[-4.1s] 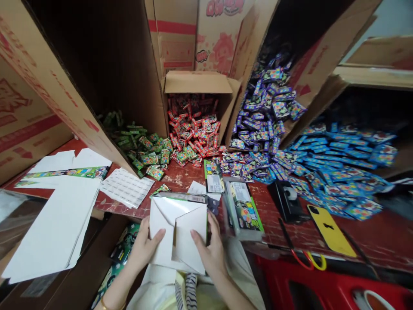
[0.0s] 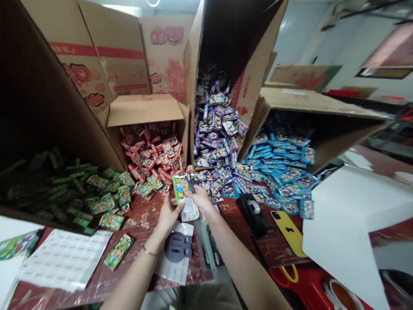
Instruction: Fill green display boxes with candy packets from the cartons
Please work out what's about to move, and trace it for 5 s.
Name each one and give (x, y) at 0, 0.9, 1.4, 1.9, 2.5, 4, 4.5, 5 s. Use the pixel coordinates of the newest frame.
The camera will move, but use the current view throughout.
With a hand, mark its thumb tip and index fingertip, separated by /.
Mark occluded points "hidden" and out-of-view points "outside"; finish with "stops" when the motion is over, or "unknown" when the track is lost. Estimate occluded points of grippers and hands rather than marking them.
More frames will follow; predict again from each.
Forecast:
green and black candy box: (185, 196) (373, 217) (349, 208) (341, 208) stops
green and black candy box: (222, 224) (222, 224) (222, 224) (222, 224) (227, 238) (210, 239) hidden hidden
right hand: (181, 194)/(185, 190) (373, 211)/(364, 212) (344, 203)/(344, 203) (237, 204)/(236, 202) (223, 224)/(229, 231) (221, 224)/(213, 220) (268, 202)/(273, 198) (280, 195)/(278, 196)

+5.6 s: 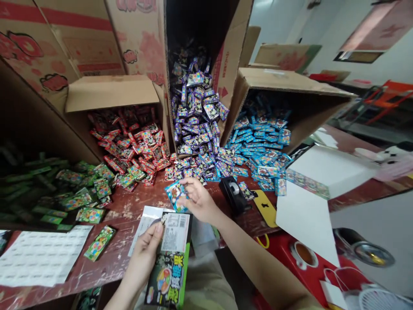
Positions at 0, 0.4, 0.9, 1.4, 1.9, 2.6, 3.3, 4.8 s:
green and black candy box: (170, 258) (175, 260) (167, 250) (163, 261) (148, 260) (139, 258) (143, 266) (139, 275)
blue candy packet: (176, 195) (184, 217) hidden hidden hidden hidden hidden hidden
purple candy packet: hidden hidden (204, 169) (172, 208) (154, 216) hidden hidden hidden
red candy packet: hidden hidden hidden hidden hidden (154, 186) (148, 201) hidden
left hand: (162, 224)/(171, 224) (173, 227)/(179, 230) (163, 223)/(167, 225) (162, 222)/(169, 226) (141, 224)/(151, 225) (130, 225)/(138, 229) (140, 228)/(147, 225) (138, 234)/(145, 229)
right hand: (180, 202)/(179, 185) (179, 213)/(176, 210) (198, 166)/(204, 164) (169, 204)/(165, 201) (150, 220)/(153, 216) (158, 181)/(163, 173) (142, 203)/(140, 192) (144, 227)/(139, 216)

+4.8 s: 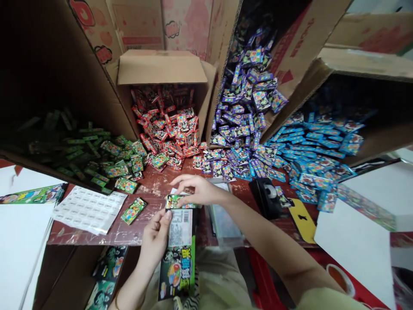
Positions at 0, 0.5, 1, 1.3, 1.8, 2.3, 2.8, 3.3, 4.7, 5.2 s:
green and black candy box: (177, 252) (178, 255) (184, 255) (179, 259) (175, 267) (151, 192) (157, 185) stops
green candy packet: (181, 202) (185, 217) hidden hidden hidden hidden hidden hidden hidden hidden
round dark grey disc: hidden (185, 210) (185, 210) (185, 210) (185, 210) (186, 215) (224, 199) hidden hidden hidden
small sheet of oval stickers: (176, 193) (176, 193) (176, 193) (176, 193) (176, 193) (176, 193) (189, 215) (210, 219) (204, 208) (209, 217)
left hand: (173, 214)/(176, 210) (180, 220)/(176, 214) (177, 225)/(175, 218) (174, 227)/(172, 225) (180, 229)/(178, 227) (157, 184)/(155, 172) (186, 201)/(186, 195) (189, 211)/(184, 203) (179, 189)/(169, 175) (183, 200)/(181, 200)
right hand: (179, 209)/(174, 198) (188, 222)/(189, 213) (189, 225)/(191, 216) (181, 227)/(181, 224) (186, 225)/(184, 224) (187, 226)/(186, 206) (220, 203)/(226, 190) (203, 201)/(209, 203) (215, 195)/(215, 202) (217, 195)/(221, 205)

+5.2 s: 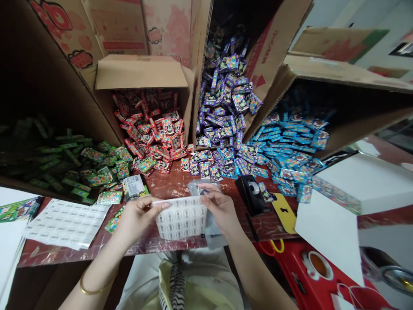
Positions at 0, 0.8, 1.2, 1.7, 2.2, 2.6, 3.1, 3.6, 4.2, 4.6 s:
round dark grey disc: hidden hidden hidden hidden hidden hidden (209, 195) (210, 198) (179, 234) (180, 234)
small sheet of oval stickers: (181, 218) (178, 231) (178, 226) (178, 223) (179, 226) (177, 221) (172, 226) (175, 236) (172, 234) (176, 232)
left hand: (167, 204)/(167, 203) (166, 204)/(163, 214) (168, 206)/(165, 204) (159, 196)/(161, 208) (167, 207)/(164, 211) (173, 204)/(169, 207) (166, 208)/(160, 219) (169, 221)/(168, 217) (164, 221)/(168, 208) (161, 220)/(166, 204)
right hand: (201, 196)/(206, 205) (191, 197)/(196, 206) (190, 197)/(193, 202) (193, 190)/(197, 201) (193, 193)/(203, 206) (191, 196)/(196, 205) (185, 205)/(191, 212) (213, 203)/(214, 191) (185, 232)/(180, 219) (191, 208)/(187, 208)

